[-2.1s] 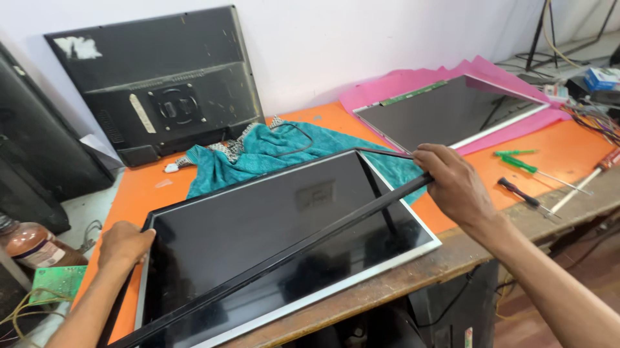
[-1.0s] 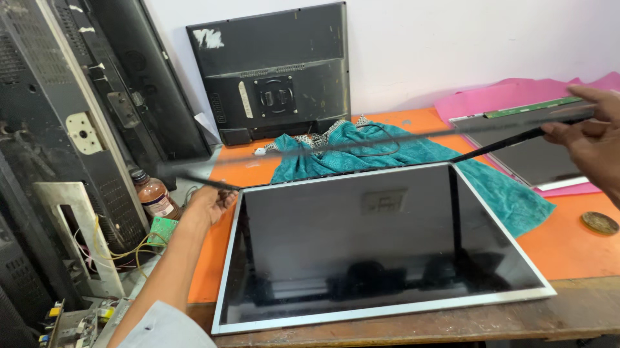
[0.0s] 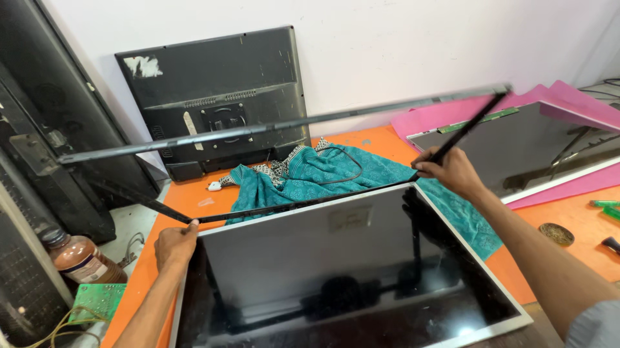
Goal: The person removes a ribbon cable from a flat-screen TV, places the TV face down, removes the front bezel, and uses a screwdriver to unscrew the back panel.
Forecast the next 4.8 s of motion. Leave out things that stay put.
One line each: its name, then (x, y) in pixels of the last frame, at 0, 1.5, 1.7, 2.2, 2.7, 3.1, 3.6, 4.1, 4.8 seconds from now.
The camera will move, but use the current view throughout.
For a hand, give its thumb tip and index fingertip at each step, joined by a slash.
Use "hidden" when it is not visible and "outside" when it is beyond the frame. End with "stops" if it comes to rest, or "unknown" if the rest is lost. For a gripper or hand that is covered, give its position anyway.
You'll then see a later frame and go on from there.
black plastic bezel frame: (295, 164) (251, 102) (256, 109) (251, 116) stops
silver-framed LCD panel with metal back: (334, 276) (334, 276) (334, 276) (334, 276) (334, 276) (336, 269) (321, 243) (311, 193) (315, 190)
left hand: (199, 216)/(193, 233) (175, 162)/(166, 175) (180, 168)/(172, 177) (182, 206)/(163, 194) outside outside outside/(109, 333) (114, 236)/(97, 225) (23, 199)/outside
right hand: (415, 164)/(413, 162) (345, 108)/(348, 104) (342, 114)/(347, 116) (385, 149)/(388, 118) (504, 342)/(501, 270) (487, 313)/(489, 252) (516, 225)/(508, 199) (494, 142)/(485, 135) (537, 67)/(516, 73)

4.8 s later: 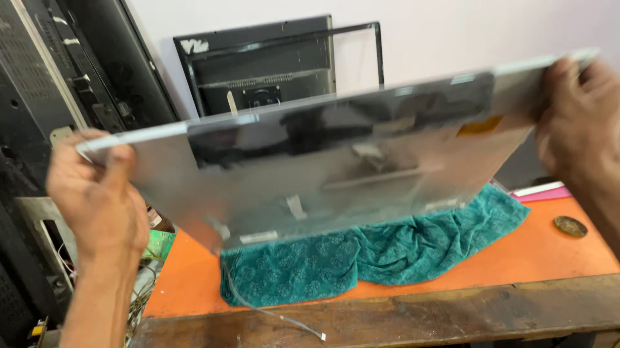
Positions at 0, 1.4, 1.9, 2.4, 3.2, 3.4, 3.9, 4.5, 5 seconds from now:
silver-framed LCD panel with metal back: (339, 169) (316, 193) hidden hidden (335, 194) (331, 198) (296, 191) (297, 178) (301, 181)
large green-handled screwdriver: outside outside outside outside (469, 82) (445, 98) (436, 103) outside outside
left hand: (130, 147)/(103, 139) (291, 89)/(286, 72) unknown
right hand: (554, 63)/(534, 68) (511, 92)/(497, 98) (542, 138)/(554, 122) outside (458, 91)/(478, 71) (441, 99)/(459, 94) (444, 99)/(459, 103) outside/(567, 83) (574, 97)/(562, 91)

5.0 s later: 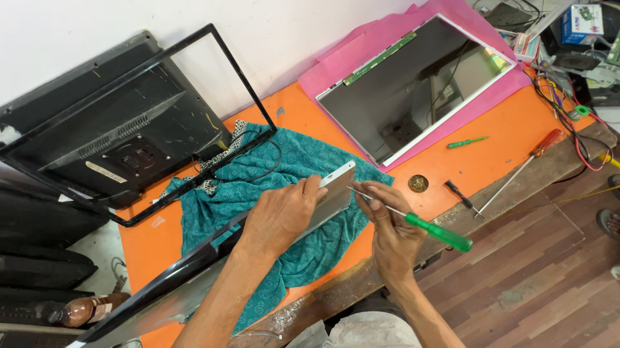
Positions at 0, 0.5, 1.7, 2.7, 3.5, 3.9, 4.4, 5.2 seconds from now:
silver-framed LCD panel with metal back: (213, 276) (218, 272) (219, 268) (311, 226) (215, 239) (32, 245) (153, 251) (158, 259)
large green-handled screwdriver: (412, 219) (388, 231) (402, 184) (396, 226) (339, 160) outside (161, 197) outside
left hand: (323, 192)/(308, 191) (321, 193)/(306, 197) (317, 195)/(309, 193) (329, 185)/(324, 176) (189, 160)/(177, 158) unknown
right hand: (375, 202)/(370, 190) (358, 206)/(356, 192) (355, 182)/(350, 174) (373, 195)/(368, 183) (293, 145)/(285, 144) (17, 4)/(47, 25) (116, 140)/(114, 143) outside/(81, 341)

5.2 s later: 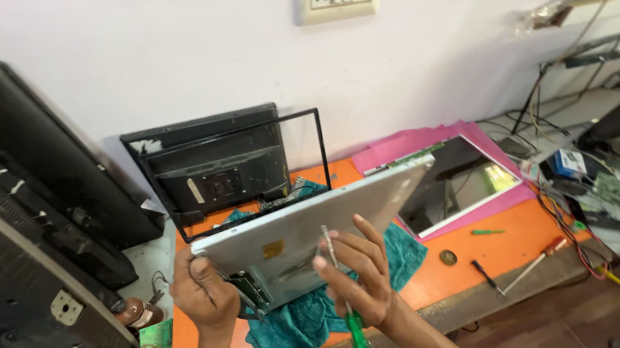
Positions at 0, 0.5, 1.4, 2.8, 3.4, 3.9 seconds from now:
silver-framed LCD panel with metal back: (305, 242) (305, 235) (315, 226) (300, 227) (302, 228) (322, 233)
large green-handled screwdriver: (349, 309) (485, 291) (293, 293) (277, 276) (355, 266) (400, 260)
left hand: (200, 255)/(207, 242) (183, 242)/(188, 235) (220, 214)/(231, 209) (222, 208)/(229, 210) (221, 214)/(232, 217) (310, 194)/(304, 195)
right hand: (332, 277)/(321, 254) (477, 244)/(479, 220) (264, 249)/(254, 237) (240, 228)/(226, 222) (290, 225)/(282, 214) (361, 208)/(358, 202)

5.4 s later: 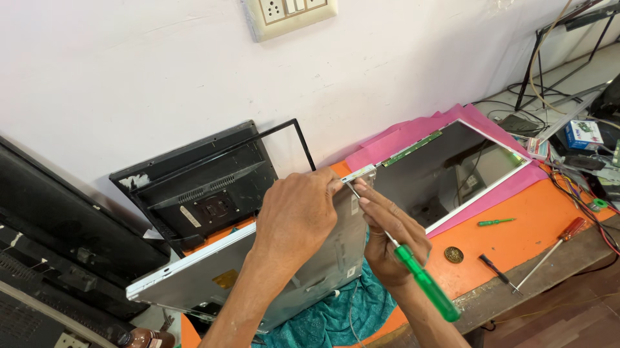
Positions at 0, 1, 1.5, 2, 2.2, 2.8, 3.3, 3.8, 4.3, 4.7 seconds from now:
silver-framed LCD panel with metal back: (286, 266) (319, 251) (337, 237) (336, 237) (338, 235) (336, 229) (341, 223) (334, 232) (265, 268) (248, 279)
large green-handled screwdriver: (405, 254) (447, 218) (417, 245) (411, 244) (409, 244) (429, 206) (420, 174) (436, 189) (384, 256) (367, 248)
left hand: (335, 184)/(334, 190) (338, 176)/(335, 181) (344, 173)/(338, 179) (334, 176)/(334, 182) (338, 173)/(335, 181) (338, 171)/(336, 182) (344, 165)/(334, 195) (363, 163)/(337, 184) (363, 164)/(346, 185) (282, 165)/(267, 193)
right hand: (366, 208)/(363, 200) (410, 193)/(399, 185) (383, 211)/(380, 198) (378, 206)/(380, 196) (378, 205)/(383, 194) (387, 187)/(381, 179) (388, 177)/(374, 179) (423, 182)/(402, 180) (360, 235)/(350, 250) (341, 229)/(331, 237)

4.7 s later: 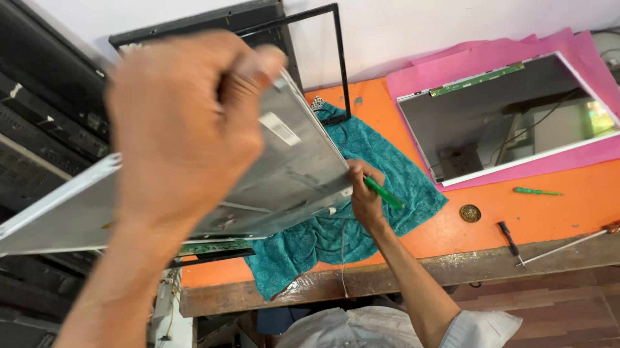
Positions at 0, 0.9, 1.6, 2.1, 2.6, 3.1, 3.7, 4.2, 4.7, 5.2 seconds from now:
silver-framed LCD panel with metal back: (228, 193) (258, 181) (257, 210) (248, 216) (247, 218) (254, 208) (253, 206) (257, 208) (256, 210) (269, 205)
large green-handled screwdriver: (376, 188) (351, 150) (300, 188) (300, 190) (277, 215) (218, 285) (213, 288) (224, 226) (269, 261) (265, 261)
left hand: (270, 56)/(246, 98) (119, 199)/(140, 208) (146, 264)/(166, 256) (161, 263)/(162, 245) (187, 243)/(193, 239) (184, 238)/(190, 228) (184, 237)/(189, 227) (184, 242)/(191, 231) (215, 224)/(217, 217) (231, 217)/(235, 207)
right hand: (353, 160)/(339, 165) (311, 139)/(327, 137) (275, 184)/(279, 179) (273, 186)/(280, 181) (256, 202)/(246, 179) (203, 258)/(194, 251) (198, 256)/(192, 248) (196, 238)/(199, 233) (252, 232)/(244, 223) (245, 233)/(239, 225)

